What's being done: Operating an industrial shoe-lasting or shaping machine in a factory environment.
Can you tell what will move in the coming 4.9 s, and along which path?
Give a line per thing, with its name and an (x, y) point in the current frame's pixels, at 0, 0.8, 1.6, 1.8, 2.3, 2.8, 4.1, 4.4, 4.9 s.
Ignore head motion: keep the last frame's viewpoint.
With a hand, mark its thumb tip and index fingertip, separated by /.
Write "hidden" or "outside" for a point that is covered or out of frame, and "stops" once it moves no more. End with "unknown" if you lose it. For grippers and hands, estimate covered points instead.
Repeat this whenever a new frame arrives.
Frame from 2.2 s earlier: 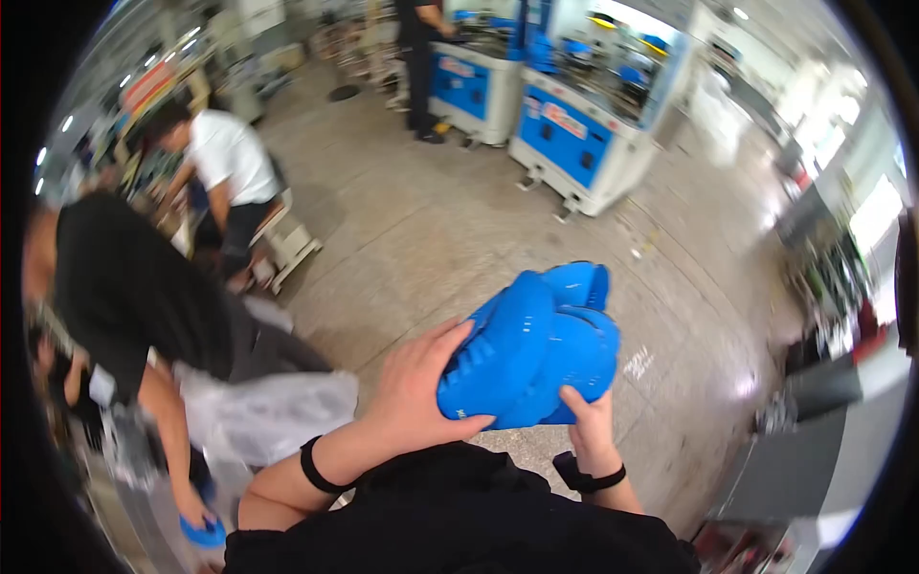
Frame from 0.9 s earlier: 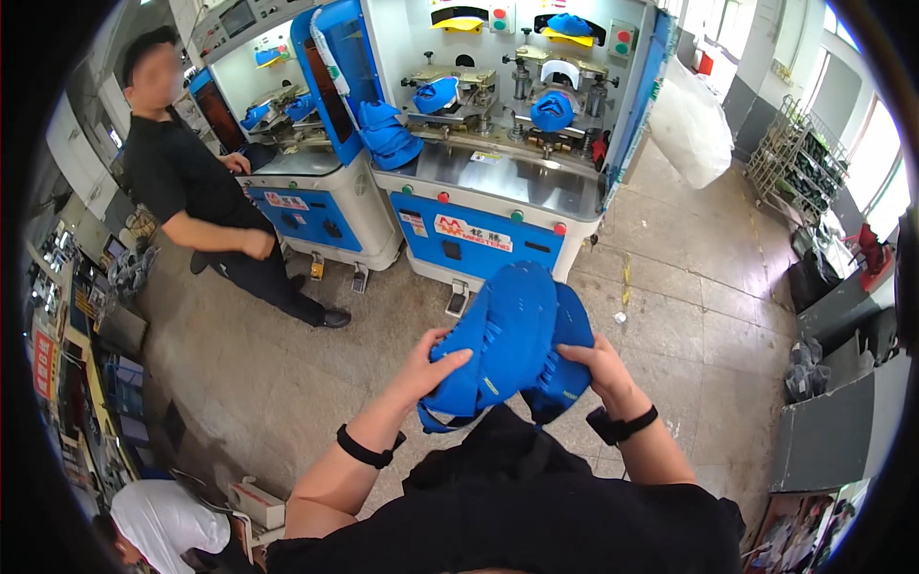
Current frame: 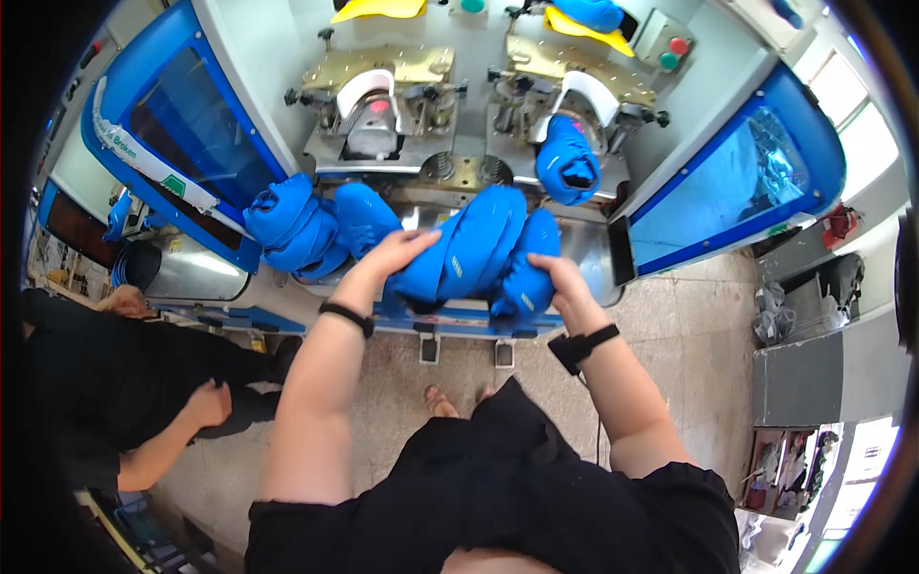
bundle of blue shoe uppers: (481, 255) (442, 194) (442, 194) (442, 194) (442, 194) (442, 194) (442, 194) (442, 194) (484, 200)
blue shoe upper: (366, 218) (366, 218) (249, 150) (248, 166) (284, 188) stops
blue shoe upper: hidden hidden hidden hidden hidden (474, 229) outside stops
blue shoe upper: (567, 161) (567, 161) (567, 161) (567, 161) (567, 161) (567, 161) (567, 161) (567, 161) (583, 144)
left hand: (437, 235)/(433, 238) (370, 274)/(355, 268) (272, 216)/(236, 202) (267, 200)/(246, 187) (271, 200)/(235, 164) (359, 217)/(354, 213) (334, 225)/(372, 244) (378, 239)/(381, 245) (450, 244)/(441, 229)
right hand: (528, 255)/(524, 256) (510, 245)/(526, 197) (293, 161)/(291, 177) (308, 181)/(316, 179) outside (412, 281)/(408, 272) outside (467, 23)/(468, 14) (575, 180)/(595, 178)

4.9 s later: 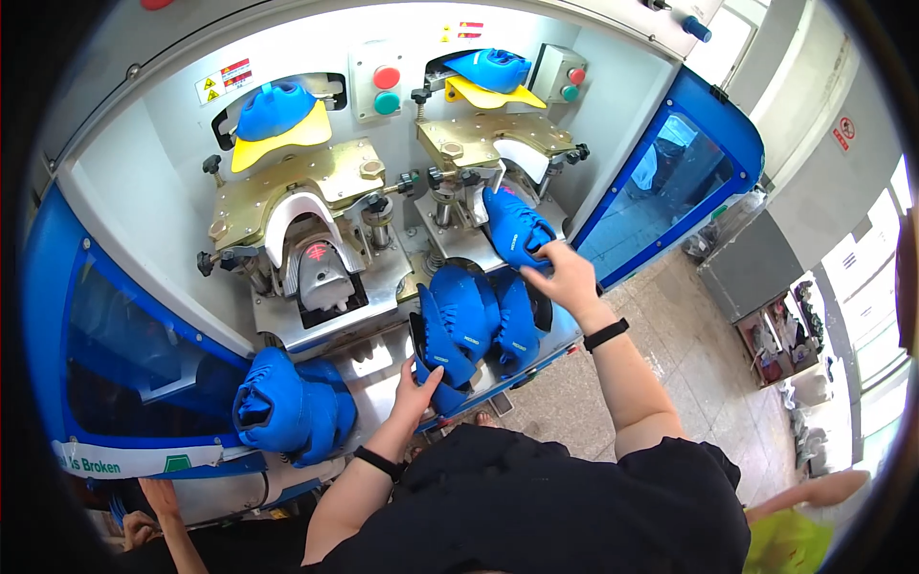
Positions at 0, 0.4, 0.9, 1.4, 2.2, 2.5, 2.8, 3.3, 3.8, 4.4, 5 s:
blue shoe upper: (518, 230) (523, 220) (319, 362) (263, 420) (261, 395) stops
blue shoe upper: (490, 69) (490, 69) (490, 69) (490, 69) (490, 69) (491, 75) (530, 165) (510, 220) (503, 221) (506, 221) (512, 233)
left hand: (441, 369)/(416, 356) (439, 380)/(400, 363) (431, 388)/(394, 375) (385, 432)/(361, 426) (400, 387)/(395, 382) (432, 367)/(429, 364) (494, 322)/(498, 319) (511, 249)/(514, 249) (508, 258)/(513, 262) (509, 260)/(516, 267) (500, 257)/(524, 266)
right hand: (529, 267)/(543, 256) (534, 251)/(550, 237) (408, 387)/(377, 352) (264, 439)/(244, 425) (467, 68)/(479, 57) (509, 81)/(512, 71) (547, 232)/(554, 221) (525, 253)/(526, 215) (516, 254)/(509, 230) (517, 255)/(511, 232) (602, 342)/(574, 357)

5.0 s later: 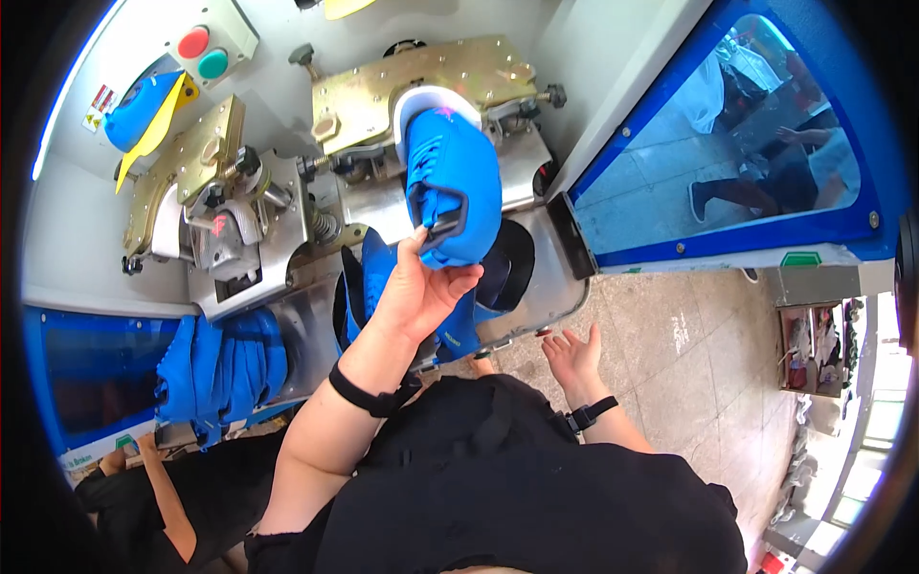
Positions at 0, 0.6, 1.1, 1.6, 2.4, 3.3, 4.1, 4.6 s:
blue shoe upper: (452, 184) (441, 172) (434, 168) (436, 166) (439, 171) (445, 188) stops
blue shoe upper: hidden hidden hidden hidden hidden (457, 301) (336, 92) outside
left hand: (415, 227)/(458, 237) (440, 226)/(461, 220) (435, 217)/(458, 216) (431, 215)/(459, 222) (438, 222)/(459, 234) (424, 305)/(432, 309) (257, 252)/(291, 180) (263, 333)/(283, 301)
right hand: (594, 324)/(559, 329) (432, 219)/(433, 176) (431, 212)/(428, 174) (428, 213)/(427, 174) (443, 199)/(428, 179) (459, 353)/(468, 340) (408, 212)/(409, 171) outside

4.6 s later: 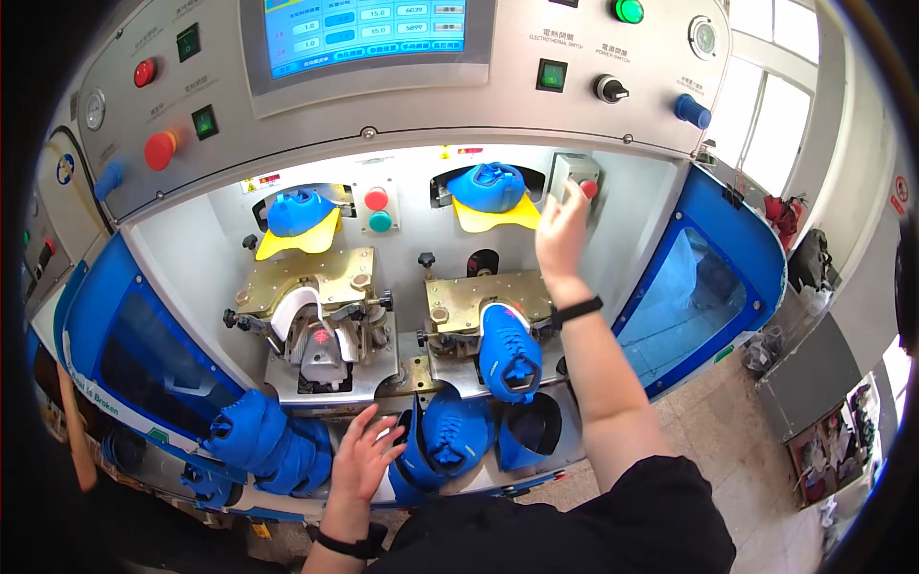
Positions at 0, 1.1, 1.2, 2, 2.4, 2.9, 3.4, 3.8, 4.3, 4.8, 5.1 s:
bundle of blue shoe uppers: (442, 438) (448, 438) (451, 439) (452, 437) (452, 449) (460, 439) (484, 438) (464, 440) (442, 437) stops
blue shoe upper: (528, 432) (530, 436) (532, 435) (526, 420) (505, 442) hidden hidden hidden hidden hidden hidden
left hand: (353, 423)/(374, 408) (428, 482)/(400, 447) (430, 483)/(403, 445) (432, 477)/(410, 439) (420, 471)/(415, 446) (466, 486)/(483, 448) (455, 461)/(477, 429) (461, 458)/(466, 424) (407, 482)/(382, 433) (407, 479)/(374, 435) (382, 472)/(368, 445)
right hand: (545, 199)/(566, 182) (561, 440)/(554, 453) (558, 440)/(549, 453) (506, 453)/(532, 420) (517, 440)/(505, 434) (500, 476)/(503, 454) (492, 480)/(505, 464) (465, 440)/(472, 434) (480, 449)/(479, 447) (492, 449)/(504, 441) (303, 260)/(307, 246)

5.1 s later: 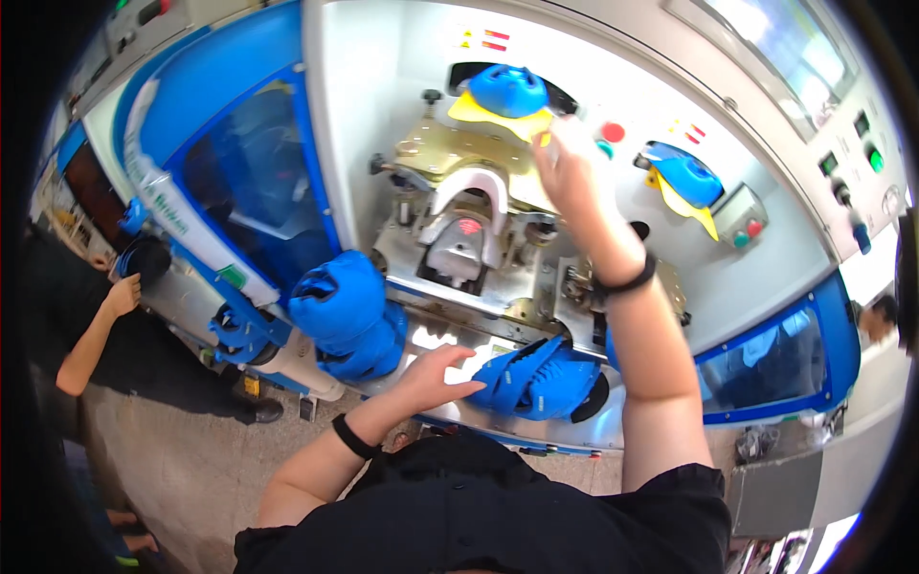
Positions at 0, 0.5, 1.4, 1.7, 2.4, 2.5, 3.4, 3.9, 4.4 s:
blue shoe upper: (507, 90) (526, 165) (461, 256) (460, 255) (463, 256) (462, 256) (464, 253) (454, 266) (457, 265)
left hand: (481, 387)/(474, 354) (470, 339)/(480, 330) (430, 290)/(447, 288) (429, 288)/(446, 287) (427, 291)/(444, 290) (426, 289)/(443, 289) (413, 298)/(434, 300) stops
right hand: (533, 150)/(540, 138) (522, 214)/(535, 205) (431, 298)/(447, 263) (431, 293)/(446, 260) (432, 295)/(447, 262) (432, 295)/(447, 263) (420, 304)/(442, 264) (460, 324)/(474, 295) (496, 388)/(503, 373)

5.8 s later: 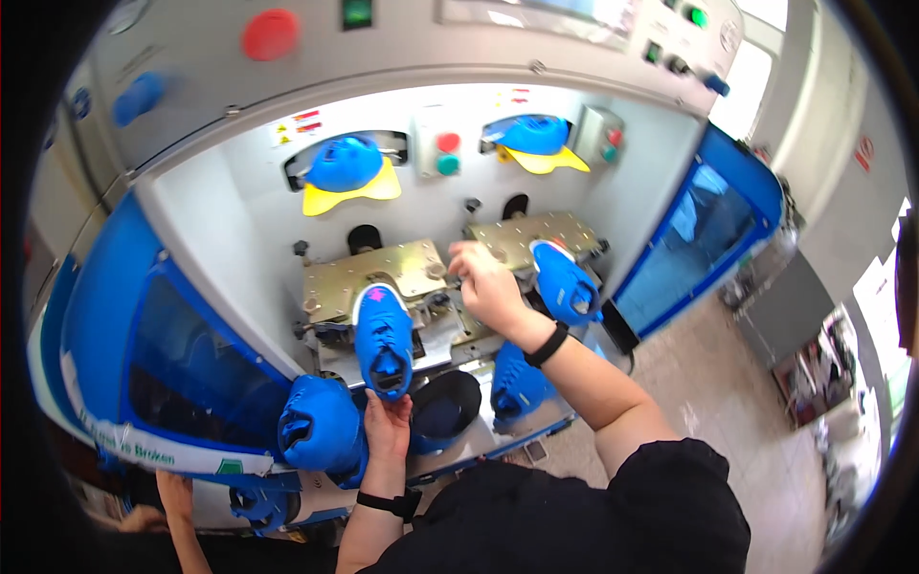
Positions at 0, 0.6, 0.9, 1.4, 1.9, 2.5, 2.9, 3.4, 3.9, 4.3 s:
blue shoe upper: (566, 283) (566, 283) (566, 283) (575, 297) (569, 351) (485, 398) (312, 431) (323, 421) (343, 523) outside
stack of shaped blue shoe uppers: (326, 432) (326, 432) (326, 432) (326, 432) (326, 432) (326, 432) (326, 432) (346, 428) (363, 484) outside
left hand: (367, 388)/(385, 383) (411, 391)/(429, 398) (520, 357)/(523, 359) (563, 341)/(541, 332) (518, 398)/(491, 367) (468, 473)/(430, 469) (310, 453)/(269, 461) (333, 426)/(289, 408) (374, 523)/(315, 526) outside
right hand: (474, 279)/(462, 271) (609, 386)/(606, 392) (590, 399)/(582, 404) (570, 351)/(573, 321) (582, 360)/(571, 315) (486, 356)/(462, 343) (423, 391)/(413, 391) (384, 418)/(380, 437) (394, 452)/(385, 462) (426, 531)/(415, 538)

